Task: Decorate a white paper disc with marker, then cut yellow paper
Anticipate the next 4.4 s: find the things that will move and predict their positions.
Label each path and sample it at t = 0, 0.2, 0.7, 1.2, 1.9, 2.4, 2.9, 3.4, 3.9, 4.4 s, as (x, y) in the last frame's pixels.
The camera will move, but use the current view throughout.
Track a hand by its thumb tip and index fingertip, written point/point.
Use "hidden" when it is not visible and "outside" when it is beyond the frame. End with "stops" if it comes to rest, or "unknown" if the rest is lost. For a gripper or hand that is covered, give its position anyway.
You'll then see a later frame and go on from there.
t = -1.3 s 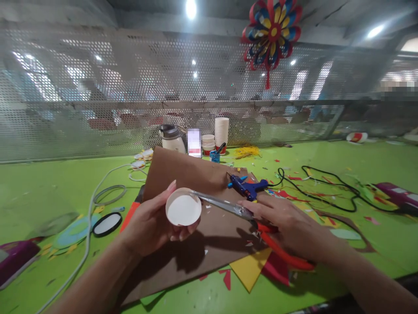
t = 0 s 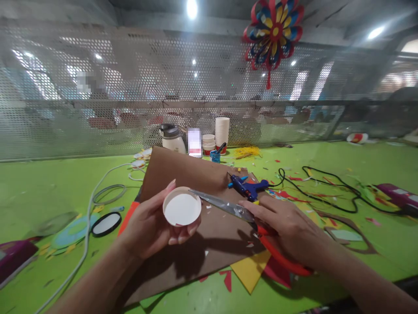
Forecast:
white paper cup base disc: (182, 208) (182, 208) (181, 205) (178, 201) (188, 190) (183, 185) (182, 188) (187, 192) (189, 195) (190, 195)
red-handled scissors: (252, 220) (252, 220) (250, 218) (263, 212) (256, 223) (249, 226) (246, 222) (249, 222) (253, 223) (254, 222)
left hand: (178, 183)/(197, 205) (178, 182)/(196, 207) (180, 181)/(194, 204) (175, 179)/(193, 194) (201, 204)/(193, 177) (197, 198)/(183, 172) (189, 197)/(184, 174) (190, 200)/(188, 179) (192, 202)/(189, 179) (196, 200)/(191, 180)
right hand: (262, 222)/(241, 207) (263, 222)/(241, 207) (260, 218)/(241, 204) (261, 216)/(245, 194) (254, 227)/(240, 219) (263, 237)/(239, 215) (259, 231)/(239, 212) (262, 226)/(241, 211) (266, 221)/(246, 212) (269, 221)/(246, 216)

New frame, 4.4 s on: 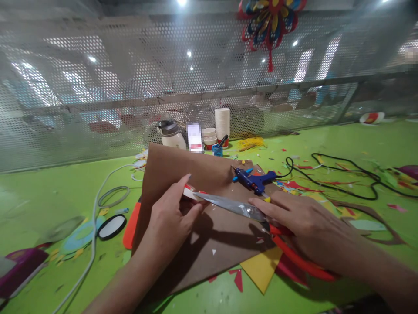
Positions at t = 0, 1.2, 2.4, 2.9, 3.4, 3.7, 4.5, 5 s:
white paper cup base disc: (193, 193) (193, 193) (195, 194) (195, 194) (195, 195) (196, 195) (196, 191) (208, 199)
red-handled scissors: (263, 217) (261, 218) (262, 218) (260, 219) (261, 219) (261, 219) (251, 219) (265, 241)
left hand: (199, 198)/(192, 176) (196, 199)/(191, 176) (197, 200)/(192, 176) (199, 199)/(193, 176) (201, 201)/(195, 181) (199, 202)/(195, 182) (205, 198)/(193, 182) (217, 209)/(204, 188)
right hand: (279, 215)/(254, 210) (276, 218)/(253, 207) (274, 220)/(253, 210) (278, 222)/(252, 213) (275, 226)/(258, 224) (274, 226)/(253, 218) (260, 225)/(250, 214) (211, 205)/(212, 203)

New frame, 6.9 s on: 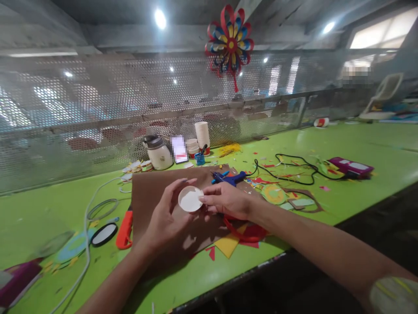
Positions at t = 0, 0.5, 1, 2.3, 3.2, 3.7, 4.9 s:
white paper cup base disc: (191, 199) (190, 195) (189, 197) (197, 212) (196, 197) (202, 199) (198, 218)
left hand: (197, 211)/(187, 182) (198, 208)/(187, 184) (192, 210)/(187, 184) (198, 225)/(205, 204) (191, 202)/(197, 190) (188, 221)/(196, 201) (196, 208)/(200, 198)
right hand: (199, 201)/(194, 205) (192, 207)/(196, 204) (194, 204)/(193, 204) (203, 204)/(209, 215) (201, 199)/(205, 200) (208, 196)/(199, 188) (204, 233)/(184, 204)

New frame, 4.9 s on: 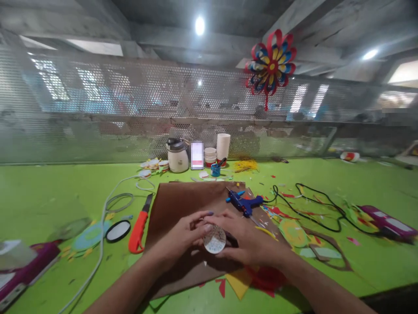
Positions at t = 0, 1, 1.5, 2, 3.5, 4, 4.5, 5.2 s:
white paper cup base disc: (214, 239) (185, 196) (159, 192) (144, 182) (143, 187) (132, 206) (133, 205) (135, 203)
left hand: (214, 228)/(216, 215) (185, 195)/(181, 185) (156, 179)/(157, 178) (146, 186)/(141, 174) (145, 176)/(140, 173) (136, 193)/(132, 190) unknown
right hand: (218, 258)/(202, 221) (219, 223)/(215, 218) (223, 226)/(218, 226) (221, 234)/(218, 230) (221, 236)/(217, 227) (224, 239)/(218, 230) (223, 241)/(217, 232) (220, 241)/(215, 231)

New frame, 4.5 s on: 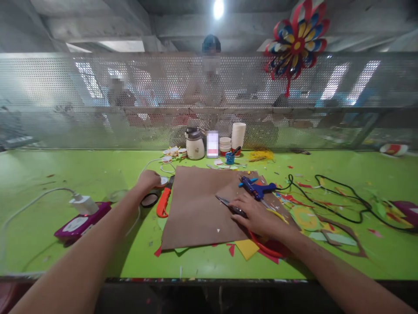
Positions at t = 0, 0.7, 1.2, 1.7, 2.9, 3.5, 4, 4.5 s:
large brown paper sheet: (206, 207) (206, 207) (206, 207) (206, 207) (206, 207) (210, 200) (206, 196) (212, 194)
green paper sheet: (181, 250) (181, 250) (181, 250) (181, 250) (181, 250) (181, 250) (183, 230) (190, 224)
right hand: (233, 216)/(228, 208) (230, 216)/(226, 208) (229, 215)/(227, 210) (229, 214)/(226, 208) (256, 227)/(251, 218) (194, 245)/(195, 237) (196, 216)/(195, 219) (231, 235)/(232, 236)

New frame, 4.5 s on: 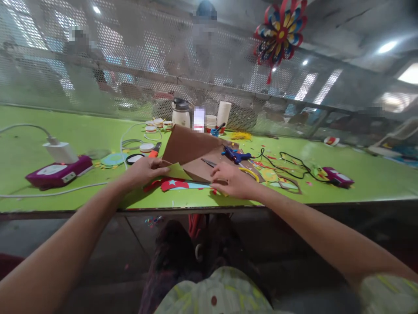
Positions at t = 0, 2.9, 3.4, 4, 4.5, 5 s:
yellow paper piece: (225, 188) (225, 188) (224, 184) (229, 174) (239, 165) (237, 154)
green paper sheet: (178, 172) (183, 162) (183, 163) (183, 163) (181, 163) hidden
red paper sheet with cutouts: (170, 185) (175, 165) (176, 166) (176, 166) (174, 167) hidden
left hand: (171, 171)/(171, 171) (164, 161)/(161, 161) unknown
right hand: (211, 184)/(212, 186) (237, 193)/(237, 191) (226, 183)/(227, 189) (237, 170)/(235, 172) (249, 150)/(247, 151) (250, 138)/(249, 141)

